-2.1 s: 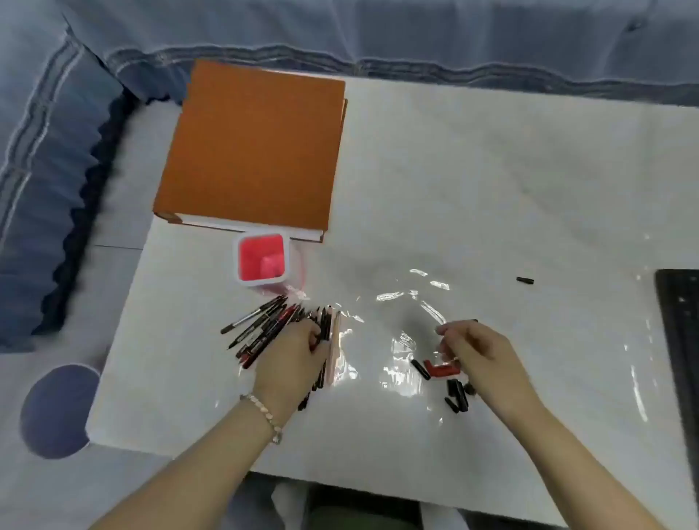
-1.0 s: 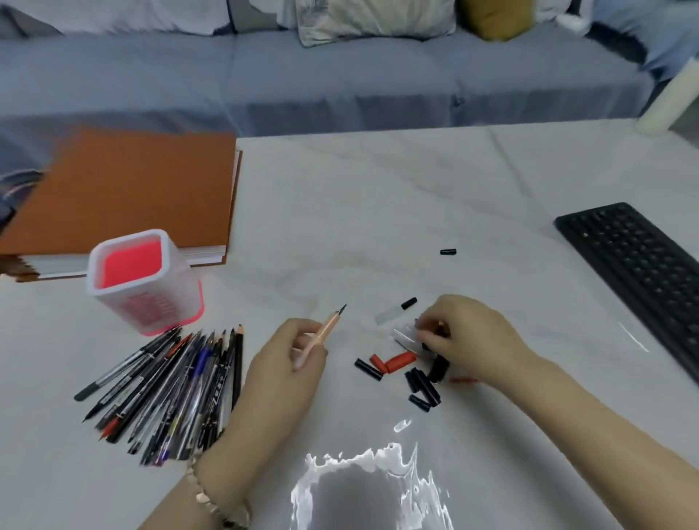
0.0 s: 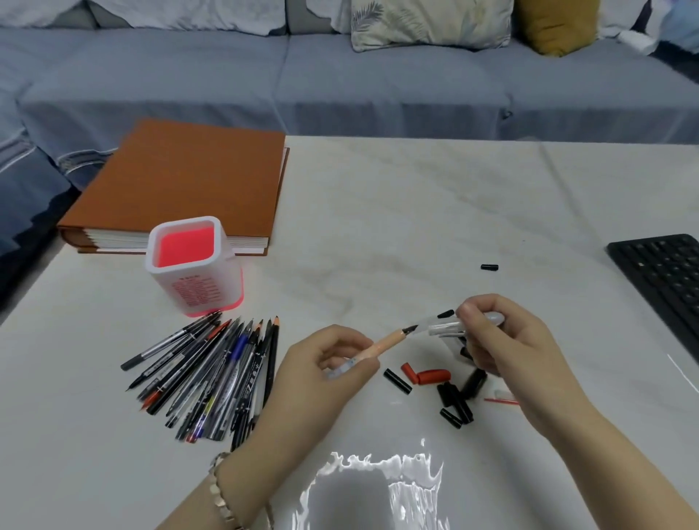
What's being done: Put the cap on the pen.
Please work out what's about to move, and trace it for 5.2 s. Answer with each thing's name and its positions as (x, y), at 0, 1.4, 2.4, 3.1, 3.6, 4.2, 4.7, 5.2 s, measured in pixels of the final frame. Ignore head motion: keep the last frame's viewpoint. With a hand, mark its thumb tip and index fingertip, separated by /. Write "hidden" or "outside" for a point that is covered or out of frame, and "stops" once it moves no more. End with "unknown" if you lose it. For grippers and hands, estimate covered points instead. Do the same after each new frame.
peach pen: (374, 351) (311, 340) (310, 354) stops
clear pen cap with clip: (464, 325) (323, 323) (323, 315) stops
frosted pen cap: (426, 322) hidden (358, 367) (337, 383) (371, 374) (394, 359) (401, 375) (394, 355)
dark gray rollerball pen: hidden hidden hidden hidden (217, 327) (314, 386) (349, 393) (345, 397)
left hand: (377, 361)/(380, 354) (295, 370)/(317, 345) (237, 360)/(233, 364) (223, 356)/(216, 365) (219, 340)/(218, 351) (329, 391)/(343, 377) (350, 393)/(352, 396) (281, 385)/(291, 376)
right hand: (458, 304)/(457, 324) (438, 337)/(421, 321) (354, 376)/(337, 368) (335, 393)/(319, 383) (363, 361)/(352, 341) (398, 346)/(376, 356) (398, 379)/(374, 370) (384, 334)/(375, 358)

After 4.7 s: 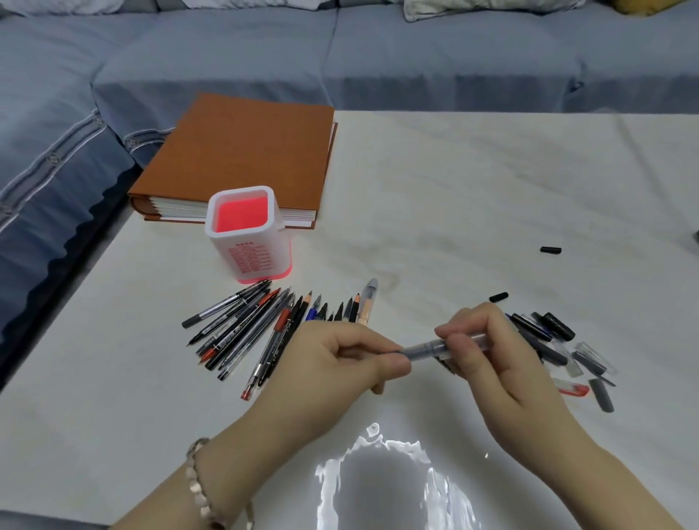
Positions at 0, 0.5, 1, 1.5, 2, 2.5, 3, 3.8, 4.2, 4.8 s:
frosted pen cap: (464, 344) (444, 332) (387, 308) stops
dark gray rollerball pen: (415, 353) (395, 367) (370, 365) stops
black whiteboard marker: hidden hidden (313, 329) (354, 309) (411, 306) (406, 325) (400, 334) (413, 373) (387, 339) (391, 340)
thick black marker cap: (558, 327) (558, 327) (558, 327) (557, 310) (556, 294) (472, 302) (449, 322) (457, 334) (403, 298) (405, 298)
thin black twin-tip marker: hidden hidden hidden hidden hidden hidden hidden (320, 344) (323, 350) (368, 323)
left hand: (404, 362)/(408, 363) (330, 351)/(338, 344) (319, 330)/(305, 330) (354, 309)/(340, 323) (397, 315)/(399, 314) (401, 336)/(404, 327) (416, 343)/(413, 337) (328, 342)/(318, 333) (332, 346)/(315, 349) (365, 319)/(379, 335)
right hand: (465, 345)/(434, 338) (435, 309)/(425, 333) (382, 340)/(376, 326) (554, 330)/(539, 322) (549, 289)/(536, 289) (478, 276)/(457, 295) (449, 294)/(433, 315) (440, 311)/(450, 334) (388, 324)/(392, 302) (500, 291)/(497, 291)

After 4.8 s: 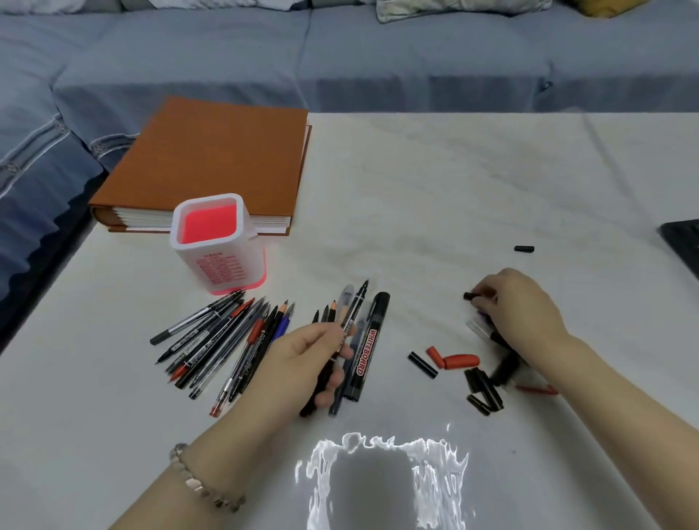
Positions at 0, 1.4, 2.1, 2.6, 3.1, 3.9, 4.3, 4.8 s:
thin black twin-tip marker: (342, 333) (389, 374) (355, 352) (359, 326) stops
small black cap: (470, 295) (429, 349) (385, 292) (366, 302) stops
thin black twin-tip marker: (324, 315) (324, 315) (324, 315) (302, 354) (339, 323) (387, 342) (397, 348) (384, 368)
long black cap with clip: (488, 390) hidden hidden hidden (481, 382) (451, 293) (431, 319) (407, 331)
left hand: (339, 329)/(355, 344) (372, 369)/(398, 374) (300, 348)/(294, 343) (307, 355)/(296, 356) (332, 332)/(354, 315) (386, 347)/(403, 337) (398, 347)/(424, 353) (400, 364)/(406, 363)
right hand: (476, 292)/(473, 292) (423, 355)/(405, 352) (379, 287)/(371, 302) (419, 341)/(406, 325) (474, 383)/(473, 371) (447, 293)/(457, 259) (430, 321)/(433, 290) (413, 334)/(407, 303)

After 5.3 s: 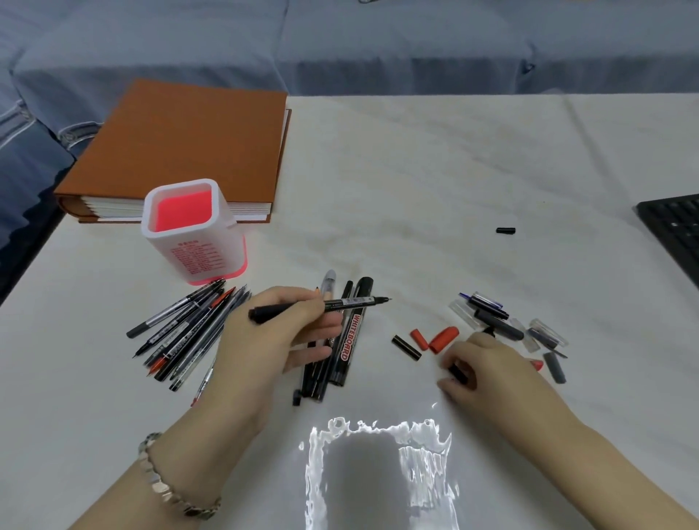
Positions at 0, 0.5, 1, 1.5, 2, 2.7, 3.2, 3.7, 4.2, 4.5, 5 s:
thin black twin-tip marker: (325, 306) (340, 317) (352, 317) (364, 341) (374, 351) (350, 330) (364, 339) (373, 346) (382, 347) (373, 360) (277, 312)
long black cap with clip: (270, 313) (281, 328) (294, 345) (307, 363) hidden hidden hidden (317, 378) (323, 390) (326, 398) hidden
small black cap: (458, 373) (440, 337) (449, 303) (429, 312) (419, 333) (472, 308) (462, 306) (454, 304) (446, 303) stops
small black cap: hidden hidden hidden hidden hidden hidden (453, 306) (427, 312) (415, 327) (411, 335) (288, 280)
left hand: (324, 300)/(328, 296) (331, 330)/(335, 307) (333, 336)/(347, 321) (356, 351)/(366, 348) (356, 349)/(369, 360) (336, 342)/(345, 341) (353, 347)/(363, 343) (362, 355)/(368, 355) (355, 350)/(367, 372) (365, 357)/(384, 377) (275, 334)/(291, 318)
right hand: (440, 375)/(439, 373) (446, 347)/(434, 341) (448, 296)/(431, 292) (434, 297)/(425, 299) (419, 324)/(411, 332) (446, 305)/(449, 283) (467, 285)/(444, 287) (442, 290)/(421, 291) (427, 307)/(400, 314) (428, 315)/(400, 324) (386, 345)/(372, 342)

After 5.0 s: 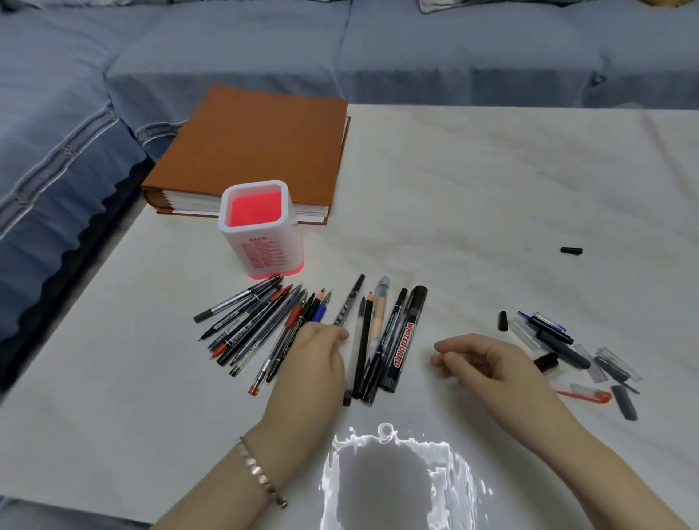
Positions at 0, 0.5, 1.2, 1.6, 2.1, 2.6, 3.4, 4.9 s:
black pencil: (363, 345) (363, 345) (363, 345) (363, 345) (363, 345) (363, 345) (356, 318) (385, 365)
small clear pencil cap: hidden hidden hidden hidden hidden (550, 352) (539, 372) (421, 314)
translucent white gel pen: (354, 350) (354, 350) (354, 350) (362, 309) (374, 300) (402, 308) (354, 308) (360, 309)
left hand: (332, 333)/(346, 319) (357, 323)/(354, 308) (375, 337)/(359, 333) (337, 341)/(348, 341) (379, 306)/(365, 330) (401, 327)/(401, 344) (348, 320)/(340, 341) (383, 329)/(389, 334)
right hand: (442, 356)/(430, 352) (446, 363)/(435, 368) (537, 360)/(523, 366) (617, 348)/(603, 339) (586, 350)/(585, 365) (541, 349)/(535, 333) (528, 359)/(529, 342) (436, 302)/(435, 288)

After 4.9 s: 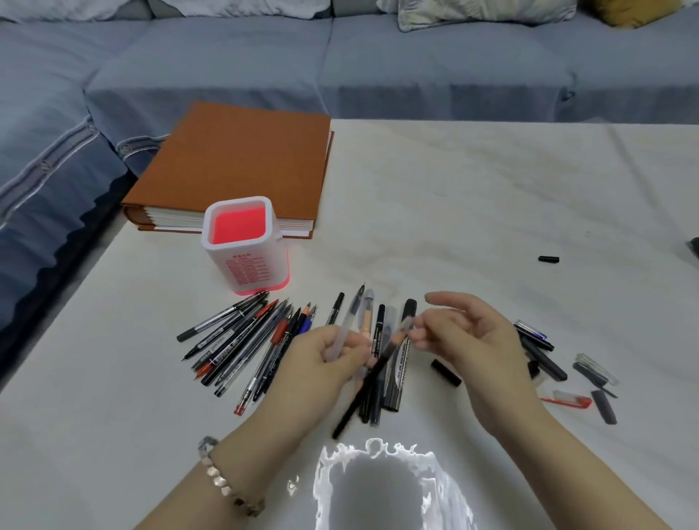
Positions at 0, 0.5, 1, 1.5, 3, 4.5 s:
black pencil: (371, 380) (422, 411) (461, 435) (380, 357) (385, 326) (385, 326)
small clear pencil cap: (405, 327) (425, 343) (443, 358) (385, 307) stops
translucent white gel pen: (345, 325) (305, 347) (318, 346) (321, 342) (443, 348) (421, 356)
clear pen cap: hidden (531, 385) (531, 385) (531, 385) (488, 316) hidden
left hand: (368, 343)/(375, 348) (311, 357)/(321, 361) (316, 358)/(323, 362) (332, 343)/(344, 355) (429, 359)/(449, 359) (415, 366)/(425, 374)
right hand: (419, 315)/(418, 301) (375, 408)/(388, 405) (444, 393)/(443, 385) (386, 338)/(377, 326) (482, 310)/(485, 296) (555, 375)/(547, 357)

